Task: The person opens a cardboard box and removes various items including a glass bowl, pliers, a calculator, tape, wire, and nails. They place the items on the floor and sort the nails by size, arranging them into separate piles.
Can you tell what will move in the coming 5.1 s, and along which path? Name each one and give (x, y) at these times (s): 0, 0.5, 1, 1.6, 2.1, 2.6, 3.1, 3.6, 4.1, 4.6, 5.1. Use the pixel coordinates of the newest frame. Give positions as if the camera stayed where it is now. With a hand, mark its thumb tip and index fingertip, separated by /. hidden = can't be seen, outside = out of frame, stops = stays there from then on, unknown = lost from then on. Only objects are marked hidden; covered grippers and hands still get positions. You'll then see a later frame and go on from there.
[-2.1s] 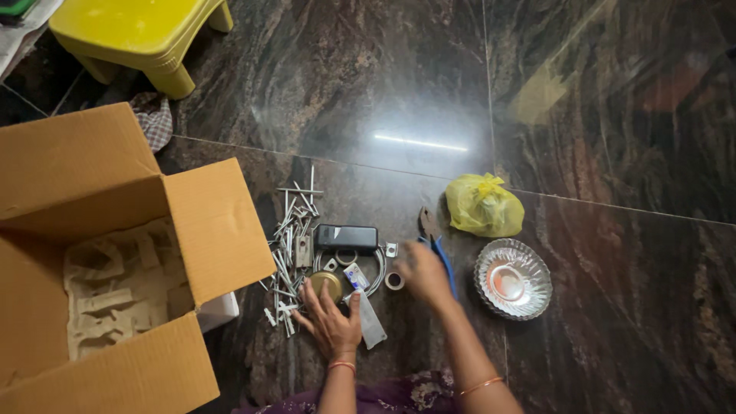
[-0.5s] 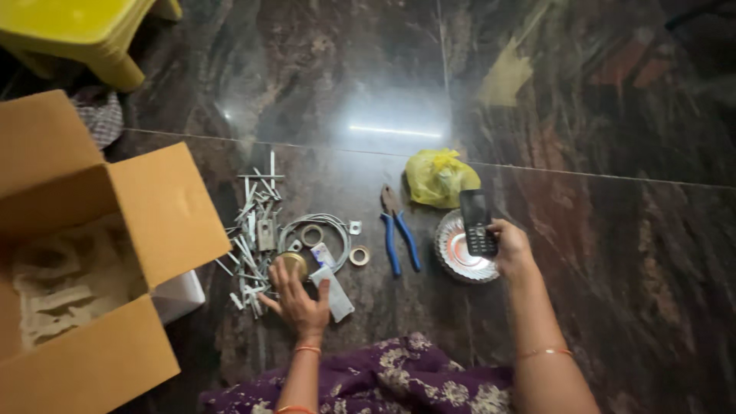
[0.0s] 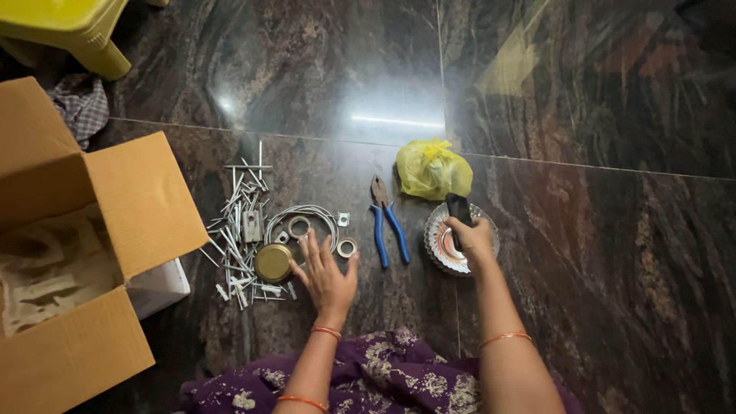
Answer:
black keypad phone: (459, 216) (366, 242) (370, 245) stops
long clear plastic case: (316, 284) (317, 281) (295, 271) (305, 271) (383, 238) (418, 229) (453, 236) (453, 238) (452, 244) stops
small blue and white packet: (305, 249) (305, 249) (305, 249) (334, 225) (387, 236) (413, 226) (450, 228) (449, 229) (447, 224) (445, 228) (443, 232)
left hand: (356, 255)/(328, 237) (333, 273)/(292, 251) (298, 261)/(274, 250) (299, 249)/(292, 245) (377, 236)/(381, 234) (390, 230)/(391, 223) (429, 252)/(423, 245) (428, 252)/(424, 246) (429, 251)/(427, 246) (425, 250)/(426, 245) (365, 241)/(366, 232)
right hand: (447, 219)/(462, 222) (354, 251)/(381, 235) (333, 254)/(343, 232) (332, 234)/(344, 217) (384, 250)/(391, 225) (413, 246)/(425, 216) (445, 245)/(464, 226) (448, 244)/(465, 227) (441, 232)/(458, 215) (438, 235)/(449, 220) (424, 226)/(429, 216)

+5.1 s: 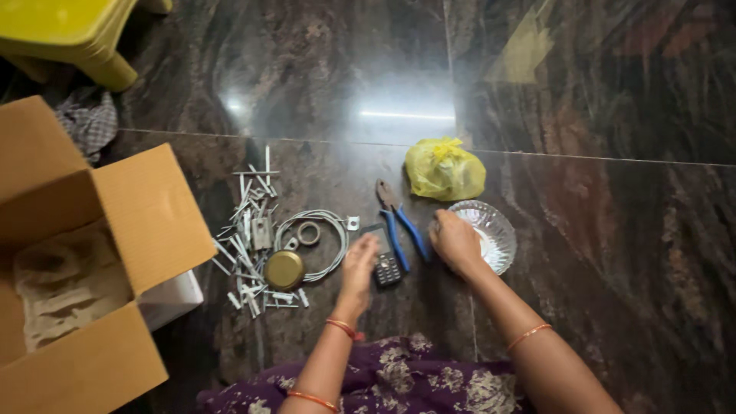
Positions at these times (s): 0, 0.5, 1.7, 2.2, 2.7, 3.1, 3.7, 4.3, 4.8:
black keypad phone: (383, 258) (375, 249) (472, 205) (490, 228) (487, 233) (485, 234) stops
left hand: (373, 244)/(373, 235) (378, 268)/(363, 245) (394, 277)/(382, 252) (397, 282)/(383, 251) (398, 281)/(381, 253) (398, 281)/(381, 254) (397, 281)/(380, 254) (378, 267)/(366, 247) (366, 270)/(355, 252)
right hand: (433, 227)/(438, 217) (382, 269)/(383, 250) (467, 229)/(487, 201) (479, 251)/(509, 221) (478, 247)/(508, 232) (483, 250)/(501, 224) (482, 247)/(503, 223) (385, 245)/(385, 231) (374, 248)/(373, 236)

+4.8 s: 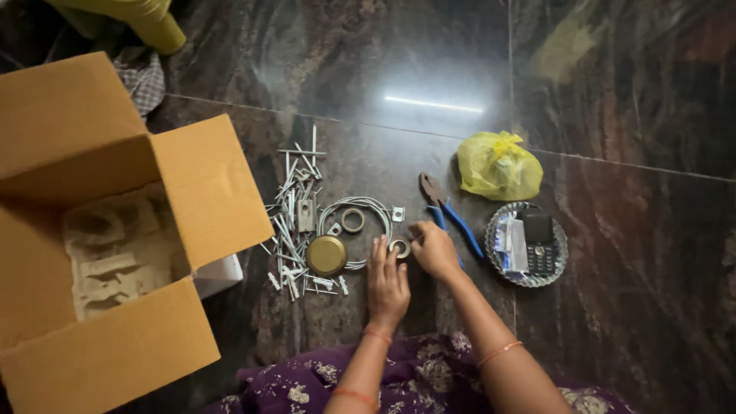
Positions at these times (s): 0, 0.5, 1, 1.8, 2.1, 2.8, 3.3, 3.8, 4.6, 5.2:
black keypad phone: (539, 243) (539, 243) (539, 243) (539, 243) (539, 243) (539, 243) (539, 243) (539, 243) (469, 229) (401, 231)
gold jar lid: (327, 255) (327, 255) (327, 255) (327, 255) (324, 262) (394, 239) (421, 245) stops
small tape roll with pale core: (399, 248) (405, 245) (393, 241) (324, 226) (305, 229) (326, 240) (375, 243) (444, 255) hidden hidden
dark tape roll with brown core: (353, 221) (353, 221) (353, 221) (315, 227) (295, 229) (311, 240) (363, 242) hidden hidden hidden
left hand: (405, 262)/(395, 244) (355, 249)/(345, 239) (356, 236)/(350, 227) (329, 228)/(322, 222) (312, 232)/(296, 219) (327, 237)/(312, 222) (374, 239)/(369, 227) (437, 252)/(439, 246) (405, 248)/(408, 245) (396, 238)/(400, 251)
right hand: (412, 241)/(411, 228) (410, 254)/(410, 230) (392, 252)/(397, 226) (350, 271)/(358, 232) (336, 263)/(355, 239) (401, 249)/(406, 240) (423, 261)/(429, 256) (530, 242)/(555, 235) (468, 229)/(470, 221) (430, 238)/(435, 218)

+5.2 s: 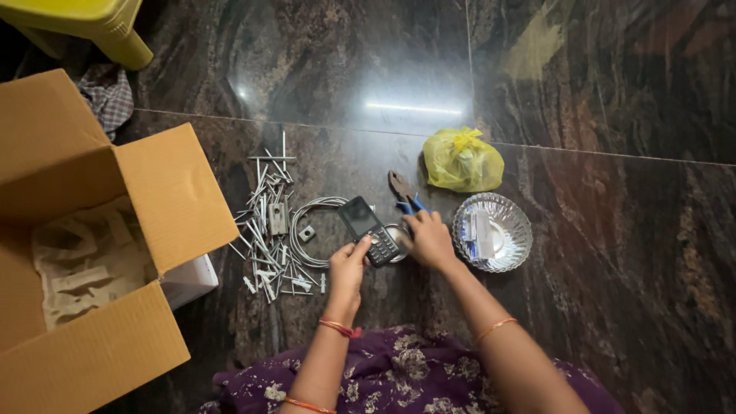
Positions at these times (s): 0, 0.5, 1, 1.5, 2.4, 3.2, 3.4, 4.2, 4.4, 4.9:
black keypad phone: (369, 231) (383, 234) (430, 241) (433, 241) (413, 259) (424, 262) stops
gold jar lid: (396, 243) (413, 217) (511, 225) stops
small tape roll with pale core: hidden hidden hidden hidden (373, 250) (384, 246) (385, 252) (510, 247) stops
dark tape roll with brown core: hidden hidden hidden hidden (366, 251) (373, 244) (377, 257) (481, 254) (508, 254) (507, 253)
left hand: (367, 239)/(371, 251) (380, 240)/(381, 255) (422, 249)/(418, 264) (421, 250)/(419, 265) (384, 248)/(370, 239) (376, 248)/(371, 233) (370, 247)/(371, 235) (376, 249)/(380, 245) (376, 251)/(380, 248) (389, 258)/(388, 256)
right hand: (400, 237)/(404, 217) (422, 219)/(431, 211) (520, 225)/(529, 217) (522, 219)/(530, 209) (403, 252)/(411, 233) (387, 268)/(371, 232) (388, 271)/(370, 236) (503, 236)/(519, 229) (497, 246)/(512, 240) (486, 237)/(502, 222)

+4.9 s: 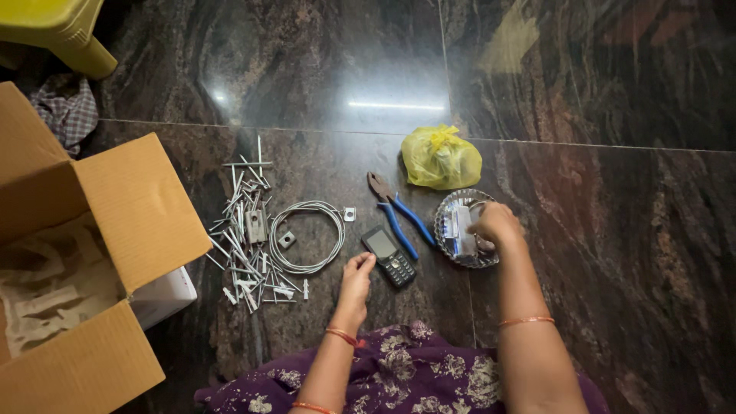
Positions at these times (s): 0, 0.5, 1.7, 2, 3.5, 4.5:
black keypad phone: (389, 258) (389, 258) (389, 258) (385, 257) (475, 224) (474, 224)
left hand: (371, 257)/(370, 255) (373, 252)/(371, 252) (375, 249)/(370, 247) (356, 242)/(361, 246) (367, 241)/(361, 245) (369, 239)/(362, 243)
right hand: (467, 231)/(482, 215) (491, 223)/(495, 215) (475, 214)/(477, 210) (382, 260)/(400, 245) (463, 221)/(484, 228) (394, 236)/(402, 205)

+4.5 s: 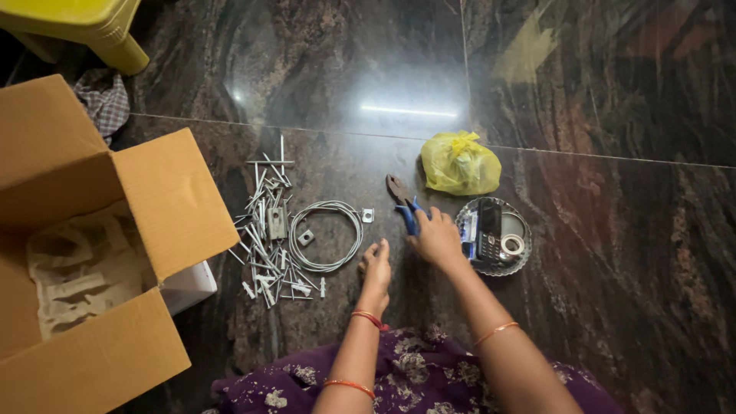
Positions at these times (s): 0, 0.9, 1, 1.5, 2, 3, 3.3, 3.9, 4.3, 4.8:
blue-handled pliers: (407, 207) (414, 198) (414, 198) (414, 198) (414, 197) (432, 195) stops
yellow plastic bag: (460, 164) (460, 158) (470, 158) (483, 162) stops
pile of long nails: (266, 228) (266, 228) (266, 228) (266, 228) (266, 228) (266, 228) (270, 234) (280, 226) (290, 253) (312, 254)
left hand: (384, 242)/(377, 245) (389, 242)/(375, 244) (390, 243)/(376, 245) (391, 243)/(376, 246) (390, 243)/(377, 246) (325, 237)/(327, 243) (260, 241)/(225, 236) (280, 241)/(255, 240) (292, 253)/(262, 230) (319, 258)/(286, 229)
right hand: (409, 239)/(419, 209) (438, 192)/(435, 179) (449, 187)/(449, 172) (455, 215)/(457, 213) (400, 222)/(412, 192) (360, 235)/(365, 211) (310, 216)/(314, 197) (246, 182)/(254, 159) (279, 243)/(266, 221) (308, 195)/(310, 176)

